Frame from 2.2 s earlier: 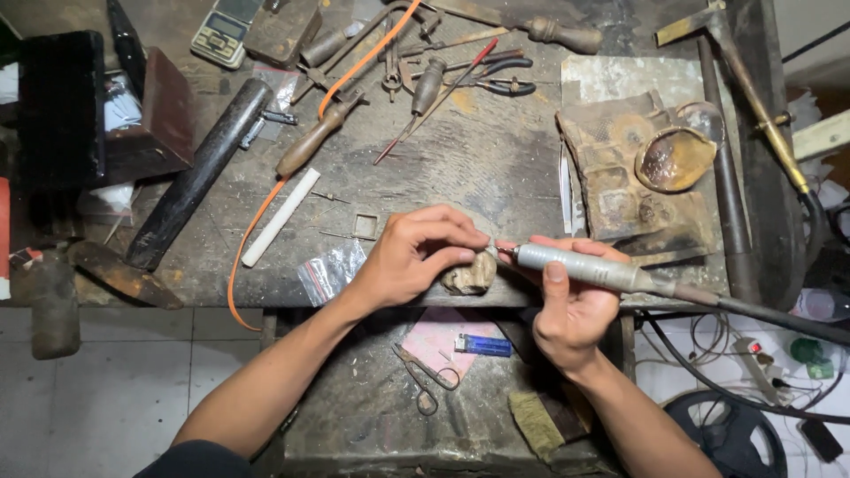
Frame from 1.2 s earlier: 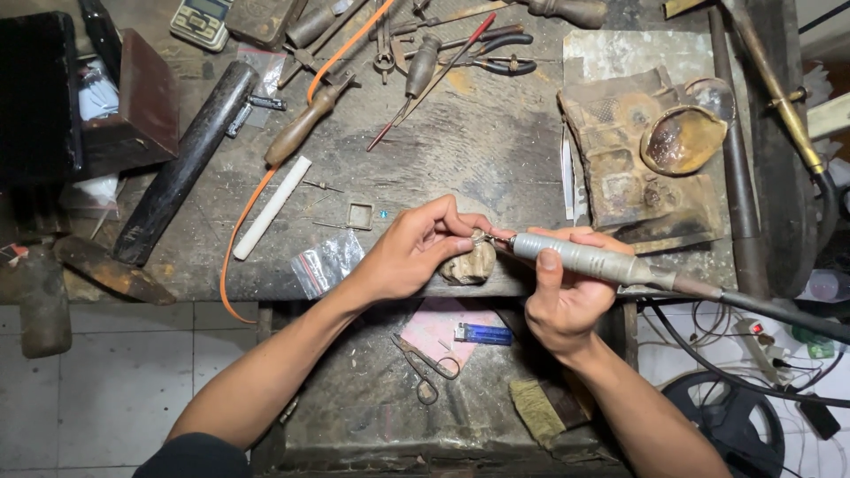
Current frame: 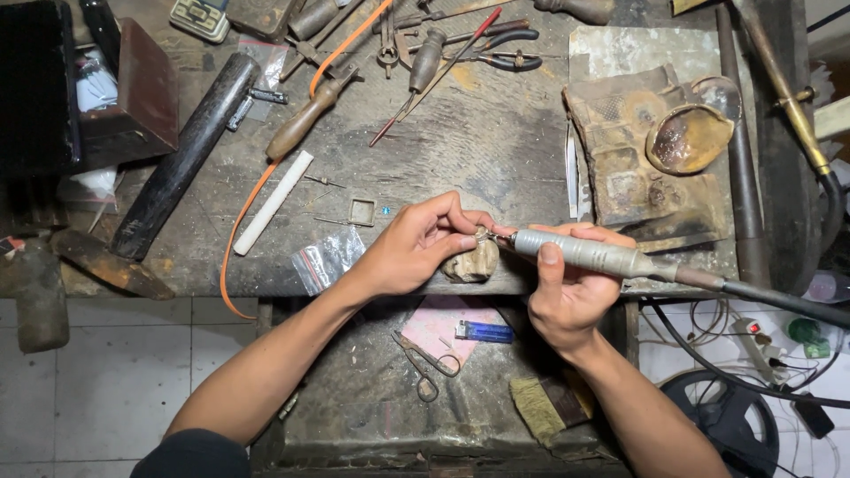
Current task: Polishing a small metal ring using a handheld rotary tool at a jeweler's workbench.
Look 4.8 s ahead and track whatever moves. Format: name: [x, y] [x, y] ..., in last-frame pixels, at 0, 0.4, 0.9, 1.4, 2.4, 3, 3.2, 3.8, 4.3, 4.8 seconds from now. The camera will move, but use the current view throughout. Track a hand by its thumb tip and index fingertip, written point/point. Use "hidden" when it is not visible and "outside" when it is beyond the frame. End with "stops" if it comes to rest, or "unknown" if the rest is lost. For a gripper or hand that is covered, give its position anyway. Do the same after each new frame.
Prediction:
right hand: [546, 242]/[577, 238] [557, 242]/[584, 238] [547, 245]/[577, 240] [538, 244]/[562, 241] [525, 249]/[556, 241] [518, 247]/[547, 240] [515, 247]/[543, 240] [539, 243]/[560, 242] [540, 239]/[563, 238] [532, 236]/[554, 233]

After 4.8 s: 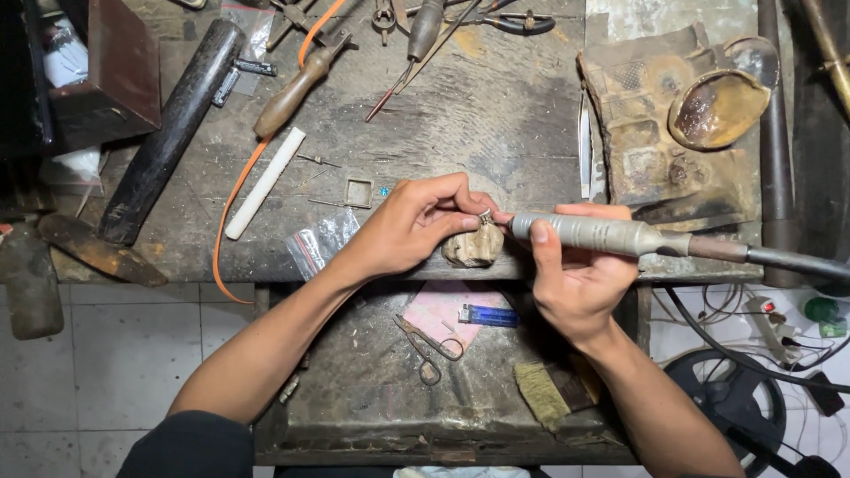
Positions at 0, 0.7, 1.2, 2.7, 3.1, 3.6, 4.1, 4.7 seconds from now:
right hand: [538, 219]/[562, 216] [517, 223]/[541, 220] [528, 227]/[557, 224] [536, 226]/[563, 221] [530, 228]/[556, 220] [511, 224]/[540, 216] [513, 225]/[542, 219] [539, 221]/[566, 220]

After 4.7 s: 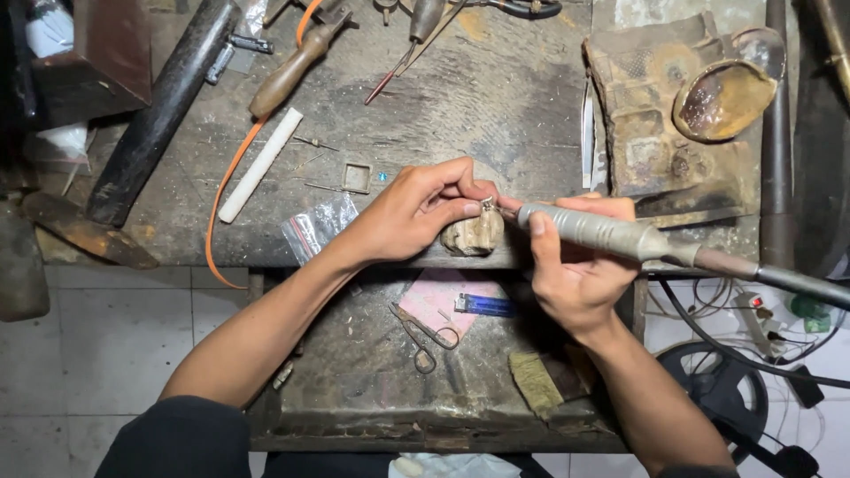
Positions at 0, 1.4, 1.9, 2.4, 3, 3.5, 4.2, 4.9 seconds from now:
left hand: [481, 207]/[476, 206] [485, 209]/[481, 208] [480, 209]/[473, 178] [482, 209]/[469, 176] [480, 204]/[488, 190] [478, 204]/[484, 196] [481, 205]/[490, 192] [484, 206]/[489, 176]
right hand: [542, 211]/[569, 211] [517, 211]/[542, 205] [544, 222]/[566, 214] [559, 218]/[579, 213] [551, 216]/[575, 212] [538, 213]/[563, 209] [547, 217]/[571, 214] [567, 214]/[587, 209]

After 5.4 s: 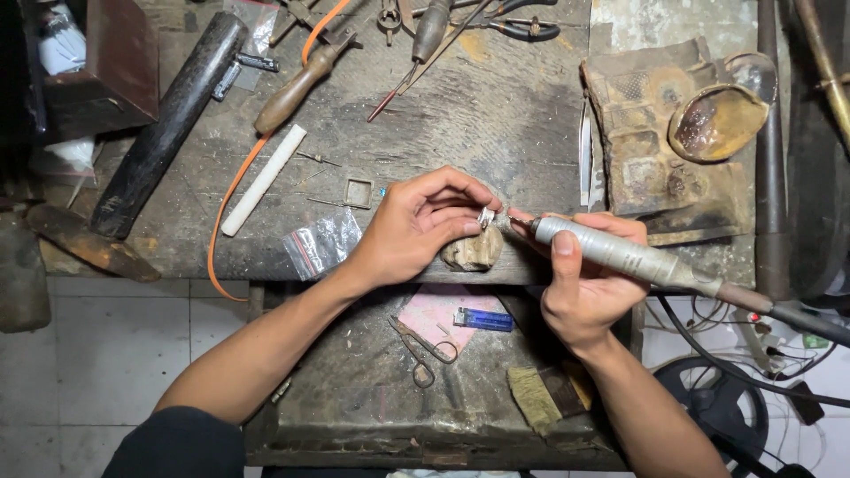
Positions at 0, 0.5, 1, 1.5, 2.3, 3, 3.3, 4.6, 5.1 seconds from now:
small silver ring: [486, 218] [427, 215] [427, 214] [427, 214] [478, 220] stops
gray rotary tool handpiece: [611, 251] [609, 256] [588, 273] [559, 304] [605, 241] [578, 253] stops
white stick: [264, 181] [264, 181] [297, 198] [434, 293] [256, 176] stops
left hand: [482, 226]/[488, 197] [410, 209]/[435, 189] [308, 207]/[298, 198] [439, 295]/[441, 287] [471, 222]/[483, 194] [473, 227]/[476, 219] [477, 227]/[474, 223] stops
right hand: [562, 229]/[580, 222] [561, 234]/[579, 229] [534, 258]/[550, 244] [505, 303]/[525, 274] [558, 231]/[582, 219] [532, 239]/[564, 233] [535, 233]/[565, 229] [523, 230]/[549, 230] [523, 230]/[551, 231]

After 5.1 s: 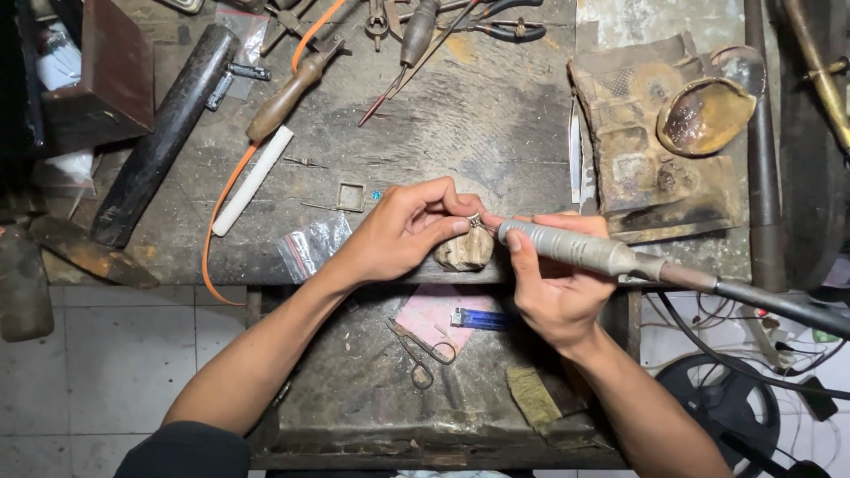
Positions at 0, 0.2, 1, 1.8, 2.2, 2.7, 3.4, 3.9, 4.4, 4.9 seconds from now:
small silver ring: [474, 220] [475, 219] [472, 223] [469, 217] [467, 214] [459, 210] [410, 226] stops
gray rotary tool handpiece: [568, 247] [569, 250] [562, 243] [583, 249] [587, 253] [594, 254] [595, 261] [561, 297] [566, 284] [602, 240]
white stick: [252, 181] [252, 181] [252, 181] [252, 181] [252, 181] [252, 181] [252, 180] [426, 275] [387, 246] [231, 191]
left hand: [472, 226]/[464, 223] [470, 226]/[464, 221] [470, 224]/[467, 223] [463, 221]/[471, 202] [462, 221]/[465, 190] [456, 223]/[452, 184] [276, 202]/[258, 183] [423, 285]/[426, 265] [379, 262]/[380, 249] [378, 244]/[417, 206]
right hand: [515, 226]/[542, 227] [516, 229]/[541, 229] [498, 227]/[527, 223] [531, 228]/[557, 225] [536, 232]/[562, 228] [533, 232]/[562, 227] [537, 241]/[569, 234] [515, 298]/[533, 271] [522, 284]/[555, 258] [566, 240]/[619, 218]

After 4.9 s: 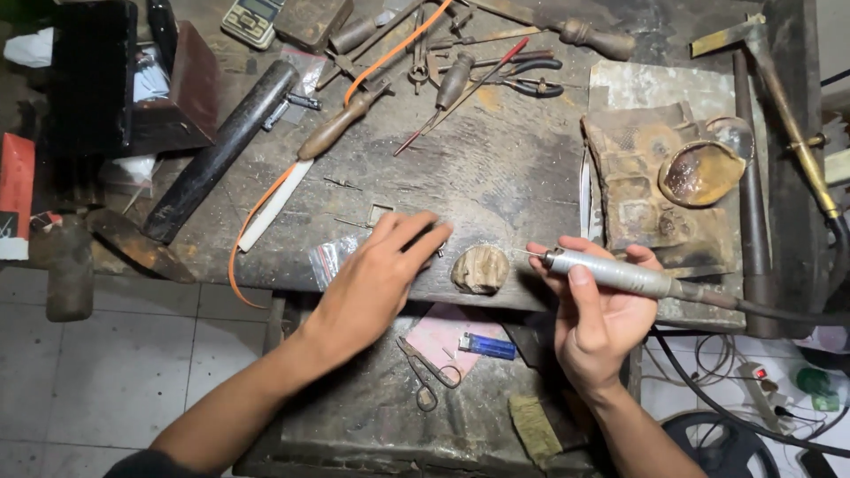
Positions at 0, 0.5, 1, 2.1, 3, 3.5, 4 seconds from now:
small silver ring: [440, 248] [490, 245] stops
gray rotary tool handpiece: [610, 272] [592, 268] [580, 276] [575, 279] [572, 279] [575, 273] [581, 277]
left hand: [405, 261]/[444, 229] [480, 247]/[491, 236] [483, 250]/[488, 242] [487, 250]/[486, 249] stops
right hand: [578, 269]/[625, 254] [559, 259]/[583, 237] [546, 263]/[568, 257] [537, 263]/[564, 261] [521, 261]/[555, 258] [525, 260]/[556, 255] [540, 259]/[568, 260]

